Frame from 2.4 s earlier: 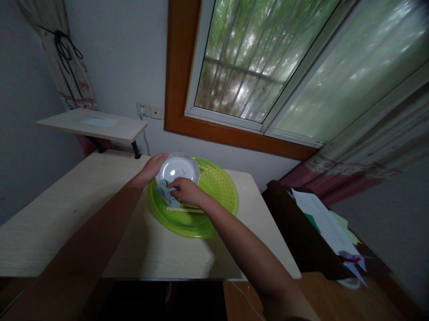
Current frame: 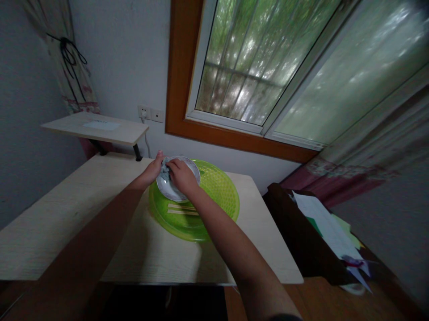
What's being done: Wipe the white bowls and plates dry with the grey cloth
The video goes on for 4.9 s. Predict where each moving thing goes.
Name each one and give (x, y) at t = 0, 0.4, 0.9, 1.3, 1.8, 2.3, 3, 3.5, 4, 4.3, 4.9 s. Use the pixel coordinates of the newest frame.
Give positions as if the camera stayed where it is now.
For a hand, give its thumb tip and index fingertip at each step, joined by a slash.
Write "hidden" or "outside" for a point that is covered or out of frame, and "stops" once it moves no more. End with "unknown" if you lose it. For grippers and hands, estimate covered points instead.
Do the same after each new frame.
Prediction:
white plate: (178, 178) (176, 180) (178, 178) (179, 177) (178, 179) (178, 177) (187, 178) (193, 181) (202, 176) (204, 176) (194, 187)
grey cloth: (166, 168) (175, 165) (183, 189) (162, 186) (183, 171) (178, 200) (216, 181) (212, 187) (224, 182) (226, 183) (211, 202)
left hand: (162, 150)/(174, 163) (173, 158)/(175, 162) (172, 158)/(174, 161) (171, 158)/(172, 161) (172, 158)/(174, 162) (170, 158)/(171, 162) (177, 163)/(179, 162) (184, 165)/(186, 164) (187, 167)/(184, 166) (186, 172)/(182, 173) (186, 176)/(181, 167)
right hand: (171, 171)/(165, 164) (183, 167)/(180, 164) (191, 190)/(191, 189) (167, 186)/(164, 184) (190, 170)/(188, 169) (186, 196)/(184, 196) (220, 182)/(219, 181) (209, 189)/(208, 187) (222, 185)/(219, 178) (225, 187)/(224, 176) (214, 188)/(208, 181)

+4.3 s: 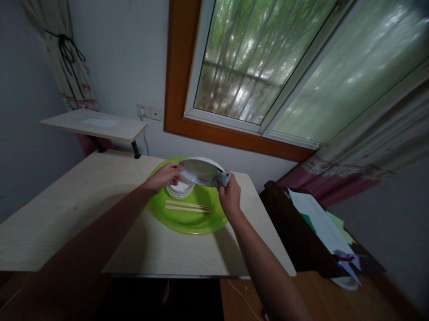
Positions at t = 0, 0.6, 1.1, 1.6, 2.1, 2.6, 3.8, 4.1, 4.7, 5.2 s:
white plate: (201, 172) (191, 183) (184, 176) (181, 174) (181, 175) (180, 176) (182, 185) (181, 185) (183, 176) (185, 180)
grey cloth: (223, 179) (208, 197) (212, 189) (210, 197) (209, 196) (207, 198) (191, 171) (191, 173) (204, 175) (204, 172)
left hand: (184, 169)/(180, 169) (183, 172)/(179, 163) (175, 168)/(169, 156) (173, 168)/(167, 153) (175, 170)/(170, 154) (174, 171)/(169, 156) (184, 181)/(185, 170) (182, 182)/(183, 171) (178, 175)/(176, 164) (181, 182)/(177, 169)
right hand: (222, 183)/(221, 173) (211, 184)/(205, 177) (216, 194)/(216, 181) (211, 200)/(211, 187) (216, 196)/(212, 184) (212, 192)/(212, 182) (181, 181)/(177, 166) (188, 179)/(184, 164) (197, 176)/(203, 162) (200, 175)/(202, 163)

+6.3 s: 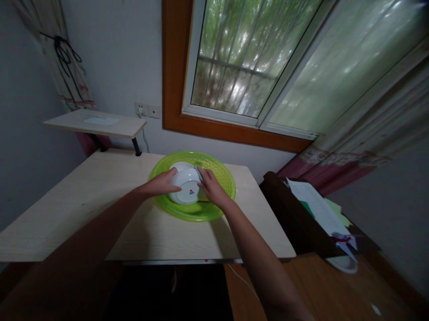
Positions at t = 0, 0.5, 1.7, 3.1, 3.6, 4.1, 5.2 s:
grey cloth: (199, 176) (195, 175) (190, 175) (198, 185) (191, 177) (197, 183) (195, 183)
right hand: (200, 183)/(197, 167) (192, 185)/(194, 167) (183, 191)/(179, 175) (199, 180)/(198, 172) (188, 190)/(183, 175) (198, 181)/(198, 171) (197, 181)/(195, 171)

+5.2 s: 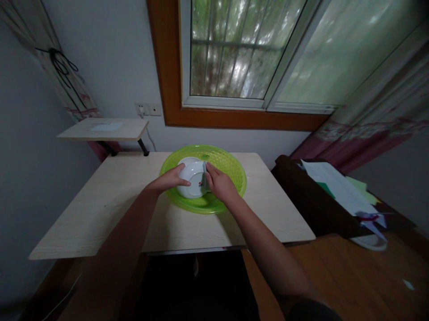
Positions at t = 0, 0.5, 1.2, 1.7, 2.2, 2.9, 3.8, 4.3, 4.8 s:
white plate: (192, 177) (192, 178) (193, 177) (195, 177) (199, 166) (194, 160) (195, 165) (196, 162) (197, 169)
grey cloth: (204, 177) (203, 173) (210, 174) (213, 173) (210, 158) (206, 151) (203, 154) (209, 154) (202, 157)
left hand: (191, 184)/(190, 172) (191, 184)/(191, 172) (191, 184)/(190, 172) (190, 181)/(190, 167) (197, 171)/(194, 158) (192, 163)/(186, 152) (195, 167)/(191, 157) (193, 164)/(188, 154) (197, 170)/(194, 160)
right hand: (206, 175)/(203, 165) (203, 179)/(197, 166) (204, 177)/(207, 165) (206, 173)/(211, 161) (205, 162)/(204, 148) (205, 159)/(207, 144) (201, 163)/(198, 148) (209, 159)/(209, 145) (198, 165)/(195, 151)

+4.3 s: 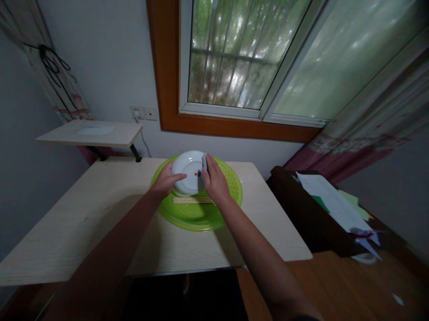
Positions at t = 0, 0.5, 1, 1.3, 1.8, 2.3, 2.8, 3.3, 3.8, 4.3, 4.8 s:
grey cloth: (204, 165) (196, 168) (206, 171) (204, 167) (199, 163) (207, 174) (210, 171) (205, 163) (201, 166) (200, 166) (199, 170)
left hand: (187, 175)/(182, 163) (190, 182)/(188, 170) (185, 174)/(180, 163) (188, 178)/(186, 165) (185, 172)/(180, 161) (183, 170)/(177, 162) (190, 175)/(183, 165) (190, 176)/(183, 165) (188, 173)/(181, 164) (191, 179)/(185, 168) (190, 178)/(185, 167)
right hand: (203, 170)/(205, 156) (192, 177)/(189, 162) (210, 167)/(208, 156) (198, 173)/(198, 157) (196, 174)/(197, 157) (205, 168)/(210, 159) (210, 167)/(210, 157) (206, 168)/(205, 155) (202, 171)/(199, 158) (198, 174)/(195, 159) (202, 171)/(199, 158)

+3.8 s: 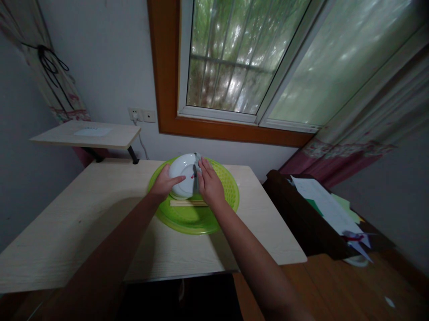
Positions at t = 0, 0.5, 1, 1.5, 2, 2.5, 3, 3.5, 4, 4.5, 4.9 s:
white plate: (187, 176) (189, 181) (189, 181) (189, 186) (189, 185) (189, 186) (188, 187) (188, 186) (188, 187) (186, 177) (185, 174)
grey cloth: (198, 169) (197, 170) (196, 174) (193, 173) (196, 177) (194, 174) (194, 174) (197, 178) (190, 175) (196, 177) (199, 178)
left hand: (185, 177)/(178, 167) (187, 182)/(182, 171) (187, 181)/(182, 170) (190, 185)/(185, 175) (190, 186)/(185, 176) (190, 186)/(185, 176) (190, 186)/(185, 176) (190, 186)/(185, 176) (190, 186)/(187, 176) (184, 176)/(177, 168) (182, 174)/(174, 167)
right hand: (199, 175)/(196, 161) (195, 178)/(192, 163) (199, 175)/(196, 161) (193, 179)/(190, 165) (197, 176)/(194, 164) (193, 179)/(192, 165) (193, 179)/(193, 165) (199, 174)/(196, 164) (188, 184)/(182, 170) (200, 174)/(199, 161) (201, 172)/(205, 163)

